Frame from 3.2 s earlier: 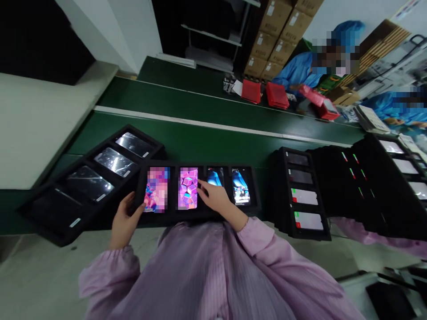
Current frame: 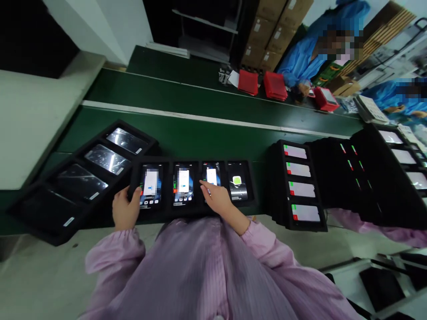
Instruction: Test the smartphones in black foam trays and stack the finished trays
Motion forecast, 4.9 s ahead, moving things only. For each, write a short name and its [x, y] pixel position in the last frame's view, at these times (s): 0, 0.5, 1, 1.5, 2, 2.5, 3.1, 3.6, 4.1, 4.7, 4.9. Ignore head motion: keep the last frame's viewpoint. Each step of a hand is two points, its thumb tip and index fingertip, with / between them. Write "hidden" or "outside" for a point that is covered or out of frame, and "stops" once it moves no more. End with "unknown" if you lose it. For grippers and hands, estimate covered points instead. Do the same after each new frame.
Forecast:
left hand: [135, 187]/[133, 185] [138, 185]/[133, 185] [135, 185]/[133, 185] [136, 185]/[133, 185] [136, 184]/[132, 185] [135, 179]/[133, 181] [134, 174]/[134, 176] [132, 183]/[130, 183] [139, 177]/[133, 180] [135, 178]/[131, 182] [136, 178]/[132, 181]
right hand: [197, 187]/[195, 181] [188, 189]/[183, 182] [192, 183]/[187, 176] [194, 180]/[190, 175] [216, 178]/[212, 172] [235, 176]/[231, 172] [203, 196]/[195, 190] [188, 192]/[184, 190] [203, 186]/[200, 183] [228, 182]/[226, 182] [234, 181]/[233, 185]

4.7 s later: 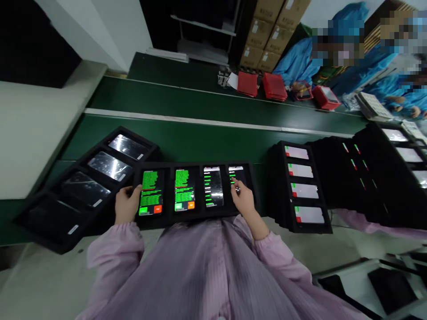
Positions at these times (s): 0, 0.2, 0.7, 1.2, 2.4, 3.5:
left hand: [137, 184]/[133, 188] [137, 185]/[134, 188] [135, 201]/[130, 193] [136, 205]/[131, 194] [139, 207]/[133, 195] [138, 200]/[132, 194]
right hand: [229, 186]/[227, 186] [235, 185]/[234, 189] [238, 206]/[233, 201] [207, 210]/[204, 205] [215, 204]/[209, 199] [220, 207]/[212, 201]

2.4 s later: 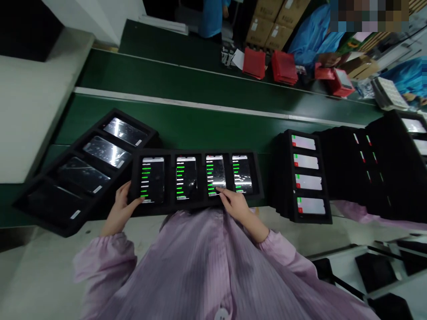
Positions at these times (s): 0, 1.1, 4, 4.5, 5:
black foam tray with four smartphones: [196, 179] [198, 179] [314, 176] stops
black foam tray with four smartphones: [91, 168] [91, 168] [187, 182] [198, 178] [196, 179]
left hand: [141, 194]/[135, 182] [140, 188]/[134, 180] [150, 176]/[141, 169] [170, 175]/[137, 165] [175, 175]/[146, 160]
right hand: [218, 193]/[212, 188] [223, 196]/[215, 190] [260, 192]/[260, 187] [198, 188]/[196, 180] [190, 189]/[191, 183]

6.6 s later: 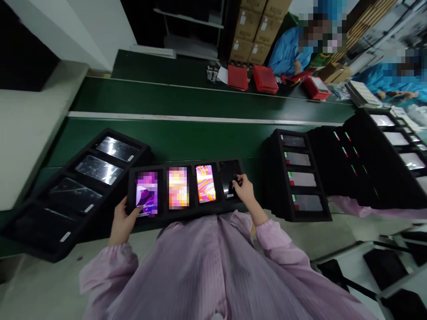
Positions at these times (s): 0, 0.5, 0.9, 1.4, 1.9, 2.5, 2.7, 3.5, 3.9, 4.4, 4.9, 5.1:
left hand: [138, 202]/[128, 194] [137, 202]/[128, 195] [142, 201]/[129, 195] [135, 186]/[131, 186] [137, 196]/[132, 190] [144, 211]/[133, 197] [145, 208]/[132, 197] [140, 203]/[132, 196] [141, 193]/[138, 190] [140, 190]/[134, 188] stops
right hand: [232, 181]/[236, 181] [233, 196]/[236, 201] [225, 189]/[224, 181] [197, 195]/[194, 189] [183, 205]/[179, 195] [184, 206]/[180, 197] [183, 207]/[180, 200] [182, 203]/[179, 195] [176, 202]/[173, 198] [177, 198]/[175, 193] [210, 207]/[207, 202] [210, 200]/[207, 195]

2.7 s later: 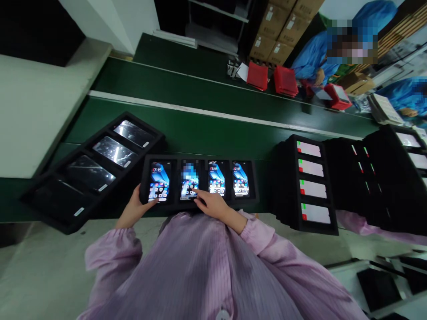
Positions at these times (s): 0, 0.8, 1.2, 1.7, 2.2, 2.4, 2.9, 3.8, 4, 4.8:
left hand: [156, 196]/[144, 183] [151, 191]/[144, 182] [154, 181]/[150, 177] [153, 178]/[146, 175] [153, 177]/[144, 174] [153, 177]/[144, 174] [153, 176]/[145, 175] [153, 178]/[143, 175] stops
right hand: [193, 200]/[189, 193] [192, 196]/[189, 189] [186, 194]/[183, 190] [187, 191]/[185, 185] [218, 204]/[215, 199] [219, 198]/[216, 192] [215, 193]/[213, 183] [243, 193]/[239, 190] [241, 190]/[237, 188] [241, 194]/[236, 189]

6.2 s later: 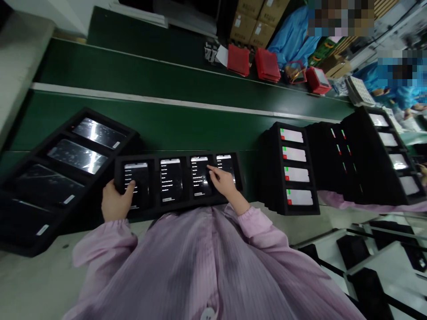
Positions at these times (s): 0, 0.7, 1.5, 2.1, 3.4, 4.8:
left hand: [131, 180]/[116, 178] [121, 176]/[119, 177] [114, 197]/[117, 194] [121, 181]/[118, 182] [116, 194]/[114, 196] [130, 200]/[118, 193]
right hand: [209, 171]/[205, 165] [179, 177]/[174, 174] [180, 191]/[179, 194] [177, 184]/[175, 183] [234, 186]/[228, 182] unknown

